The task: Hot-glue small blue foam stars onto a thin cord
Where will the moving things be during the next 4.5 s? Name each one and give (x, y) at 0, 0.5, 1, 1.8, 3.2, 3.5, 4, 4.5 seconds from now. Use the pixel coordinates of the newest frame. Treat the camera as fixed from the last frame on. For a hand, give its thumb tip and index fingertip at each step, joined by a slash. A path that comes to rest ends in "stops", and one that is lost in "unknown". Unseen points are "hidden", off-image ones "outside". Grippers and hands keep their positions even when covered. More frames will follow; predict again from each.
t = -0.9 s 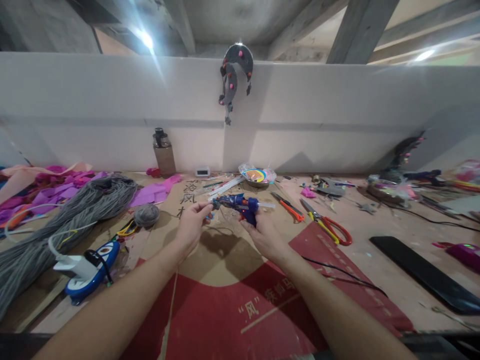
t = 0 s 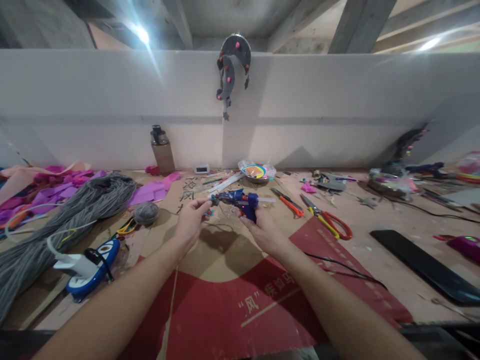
blue hot glue gun: (243, 200) (258, 195) (267, 209) stops
small star wrapped in gray yarn: (215, 200) (214, 199) (224, 208) (230, 216) (233, 221) (232, 225) stops
left hand: (212, 202)/(210, 203) (212, 201)/(209, 202) (221, 207)/(220, 207) (228, 214)/(227, 211) (236, 224)/(236, 223) (233, 223)/(234, 226) (237, 225)/(235, 224) (234, 222)/(234, 225)
right hand: (242, 215)/(239, 208) (251, 206)/(252, 204) (235, 215)/(238, 204) (236, 217)/(235, 218) (238, 217)/(237, 219) (235, 221)/(234, 222) stops

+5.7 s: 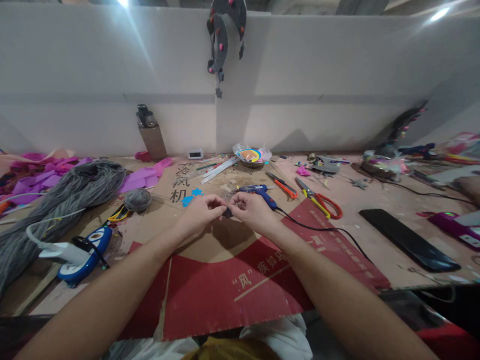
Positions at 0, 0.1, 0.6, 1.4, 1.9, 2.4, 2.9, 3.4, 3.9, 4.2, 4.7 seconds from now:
blue hot glue gun: (259, 191) (259, 191) (259, 191) (259, 191) (259, 191) (259, 191) (259, 191) (259, 191) (255, 191) (249, 190) (236, 184)
small star wrapped in gray yarn: (227, 212) (226, 213) (226, 214) (197, 179) (209, 185) (217, 190) (218, 190) (203, 182) (194, 178) (196, 178) (202, 185)
left hand: (228, 209)/(228, 210) (227, 211)/(227, 211) (226, 212)/(225, 214) (192, 178)/(190, 179) (205, 184)/(203, 185) (213, 188)/(211, 190) (215, 191)/(211, 193) (200, 186)/(196, 185) (190, 180)/(188, 182) (192, 181)/(189, 183) (198, 185)/(197, 187)
right hand: (230, 207)/(230, 209) (230, 207)/(230, 210) (229, 209)/(227, 205) (217, 219)/(211, 220) (225, 200)/(224, 189) (219, 195)/(226, 187) (224, 197)/(223, 195) (218, 210)/(206, 207) (258, 194)/(262, 193) (253, 201)/(253, 200) (234, 200)/(230, 193)

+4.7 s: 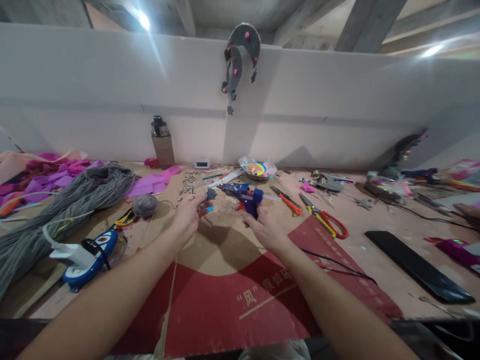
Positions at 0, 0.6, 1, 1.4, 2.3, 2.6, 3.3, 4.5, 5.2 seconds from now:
blue hot glue gun: (246, 196) (245, 197) (238, 201) (238, 201) (241, 200) (254, 203) (265, 212) stops
small star wrapped in gray yarn: (211, 194) (214, 195) (212, 195) (212, 194) (209, 193) (212, 193) (229, 199) (236, 203) (228, 204)
left hand: (207, 194)/(206, 196) (209, 197)/(208, 197) (210, 197)/(209, 197) (211, 196)/(209, 196) (207, 193)/(204, 196) (209, 193)/(205, 195) (225, 200)/(223, 200) (231, 210)/(231, 208) (227, 204)/(226, 206)
right hand: (243, 211)/(239, 204) (243, 212)/(238, 207) (239, 216)/(236, 210) (238, 216)/(234, 208) (240, 215)/(237, 207) (257, 211)/(261, 211) (230, 205)/(233, 206) (234, 208)/(238, 209) (226, 213)/(230, 208)

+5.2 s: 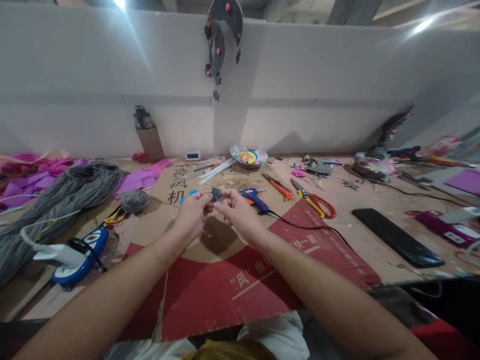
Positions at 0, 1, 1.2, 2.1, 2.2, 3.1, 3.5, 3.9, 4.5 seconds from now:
small star wrapped in gray yarn: (217, 194) (222, 200) (209, 193) (188, 181) (192, 184) (219, 203) (221, 204) (221, 205) (218, 200)
left hand: (216, 194)/(214, 196) (221, 204)/(220, 207) (209, 198)/(206, 199) (189, 183)/(188, 180) unknown
right hand: (214, 203)/(219, 198) (220, 204)/(223, 206) (215, 211)/(217, 207) (211, 220)/(212, 229) (209, 224)/(208, 229) (223, 202)/(223, 205) (224, 203)/(229, 207) (224, 199)/(230, 206) (223, 198)/(227, 205)

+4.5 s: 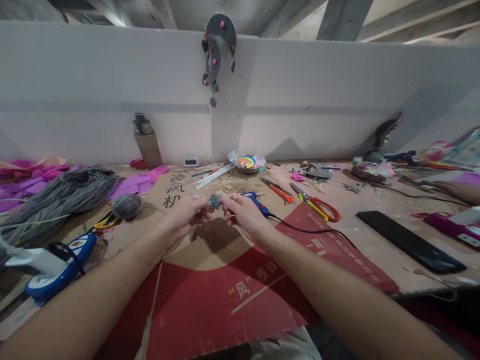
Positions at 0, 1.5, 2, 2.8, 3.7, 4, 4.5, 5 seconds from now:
left hand: (213, 206)/(212, 209) (210, 200)/(204, 201) (214, 203)/(209, 200) (222, 202)/(221, 202) (217, 200)/(217, 202) (216, 199)/(215, 202) stops
right hand: (220, 198)/(224, 206) (213, 212)/(218, 206) (223, 199)/(225, 206) (225, 200)/(225, 199) (225, 202)/(228, 196) (223, 205)/(217, 205) (221, 208)/(214, 207) (219, 211)/(209, 209)

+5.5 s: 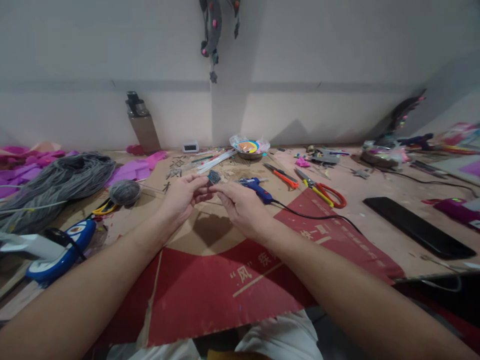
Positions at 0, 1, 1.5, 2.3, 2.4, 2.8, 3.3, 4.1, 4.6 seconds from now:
blue hot glue gun: (256, 186) (256, 186) (256, 186) (256, 186) (256, 186) (256, 186) (256, 186) (256, 186) (245, 187)
small star wrapped in gray yarn: (214, 177) (212, 177) (213, 180) (220, 181) (220, 181) (218, 181) (222, 183) (197, 166) (193, 164)
left hand: (211, 179)/(207, 180) (212, 183)/(207, 177) (211, 183)/(212, 176) (217, 181)/(216, 176) (218, 183)/(217, 176) (214, 183)/(212, 177) (219, 183)/(218, 185) (194, 169)/(192, 170) (192, 166)/(188, 169)
right hand: (218, 194)/(207, 192) (219, 199)/(209, 187) (221, 197)/(214, 188) (226, 184)/(226, 190) (225, 184)/(226, 190) (222, 187)/(222, 193) (220, 195)/(214, 198) (222, 190)/(221, 196) (255, 192)/(254, 192)

